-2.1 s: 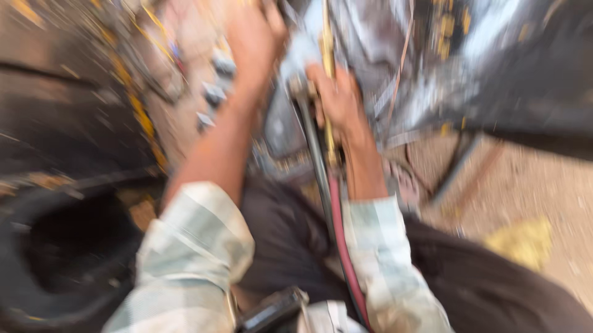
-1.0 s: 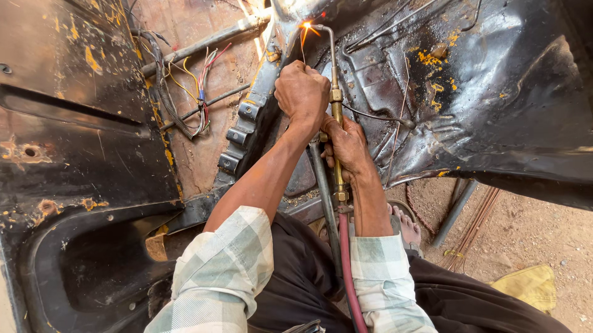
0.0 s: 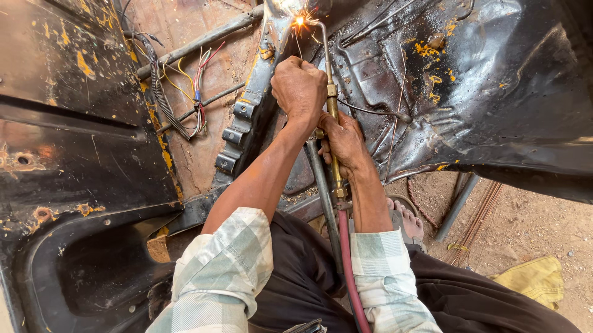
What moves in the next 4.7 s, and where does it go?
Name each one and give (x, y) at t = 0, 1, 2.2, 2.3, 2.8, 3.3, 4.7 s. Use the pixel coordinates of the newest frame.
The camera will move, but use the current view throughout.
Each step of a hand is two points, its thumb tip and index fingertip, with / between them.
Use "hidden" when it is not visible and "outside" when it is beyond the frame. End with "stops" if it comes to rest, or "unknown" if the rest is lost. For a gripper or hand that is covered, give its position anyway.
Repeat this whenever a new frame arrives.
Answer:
brass gas welding torch: (333, 105) (333, 105) (359, 99) (378, 95) (418, 213) (441, 289) (534, 301)
short filler rod stub: (298, 46) (297, 48) (290, 42) (304, 46) (314, 138) (291, 102) hidden
left hand: (306, 64)/(308, 76) (301, 65)/(304, 74) (278, 70)/(277, 71) (275, 77)/(275, 77) (278, 147)/(279, 147) (282, 123)/(276, 116) unknown
right hand: (321, 116)/(318, 122) (319, 112)/(319, 123) (340, 104)/(343, 120) (358, 100)/(357, 114) (384, 224)/(379, 233) (422, 301)/(405, 300) (524, 318)/(469, 304)

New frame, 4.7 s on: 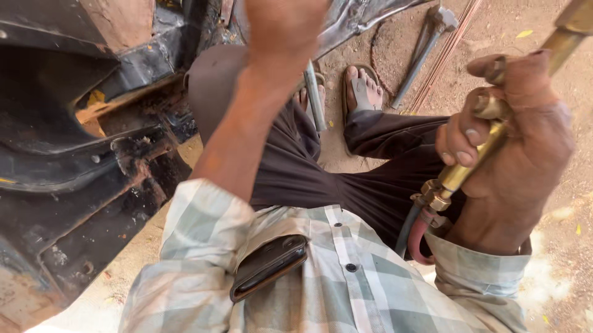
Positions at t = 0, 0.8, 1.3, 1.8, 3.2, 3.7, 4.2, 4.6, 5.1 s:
brass gas welding torch: (551, 56) (360, 20) outside outside outside stops
right hand: (542, 71)/(475, 90) outside outside outside outside stops

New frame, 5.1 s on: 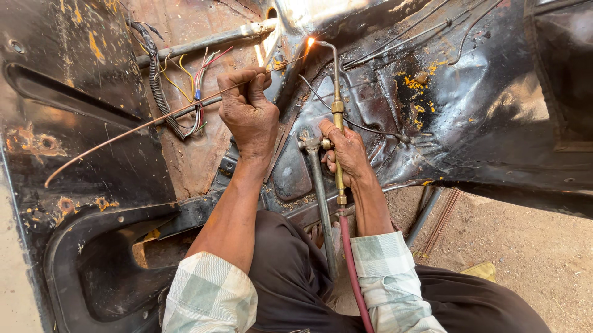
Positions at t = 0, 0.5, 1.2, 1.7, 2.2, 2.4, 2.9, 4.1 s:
long copper filler rod: (174, 112) (180, 113) (181, 111) (182, 111) (185, 110) stops

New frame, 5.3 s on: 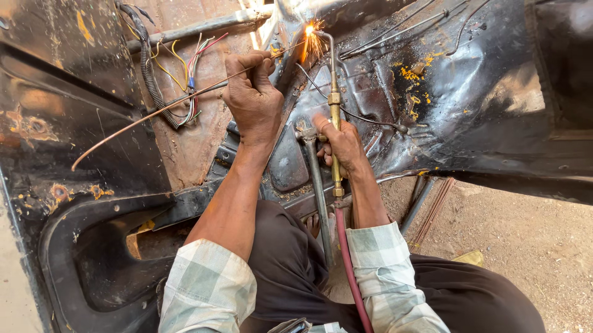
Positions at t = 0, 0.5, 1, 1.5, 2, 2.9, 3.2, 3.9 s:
long copper filler rod: (187, 97) (189, 96) (187, 95) (190, 97) (193, 96) (198, 97) stops

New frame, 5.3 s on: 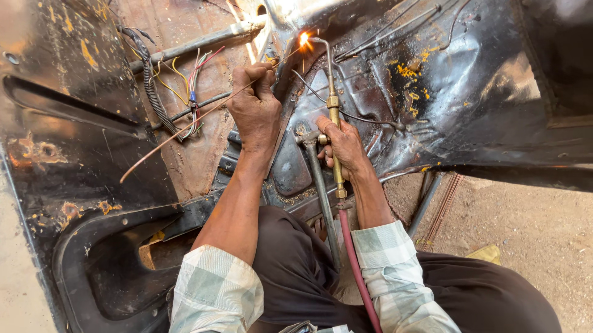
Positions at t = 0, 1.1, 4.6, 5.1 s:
brass gas welding torch: (334, 115) (339, 116) (268, 188) (269, 188)
long copper filler rod: (208, 112) (194, 109) (257, 232) (259, 234)
left hand: (267, 69)/(263, 74) (262, 73)/(255, 73) (296, 179)/(270, 183) (297, 176)/(272, 181)

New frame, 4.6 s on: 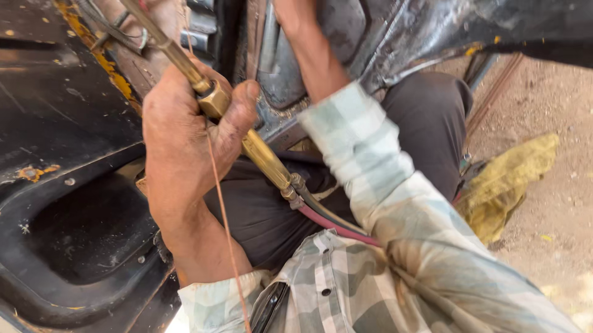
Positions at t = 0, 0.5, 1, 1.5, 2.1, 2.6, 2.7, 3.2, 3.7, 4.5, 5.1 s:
brass gas welding torch: (218, 106) (216, 108) (210, 100) (210, 100) (266, 76) outside outside outside outside outside outside
long copper filler rod: (214, 166) (214, 171) (206, 173) (208, 186) (312, 120) (221, 39) (198, 18) outside outside outside outside
left hand: (256, 88)/(221, 99) (254, 84)/(220, 96) (246, 79)/(211, 89) (246, 81)/(215, 89) (291, 38)/(248, 46) outside outside outside outside outside outside

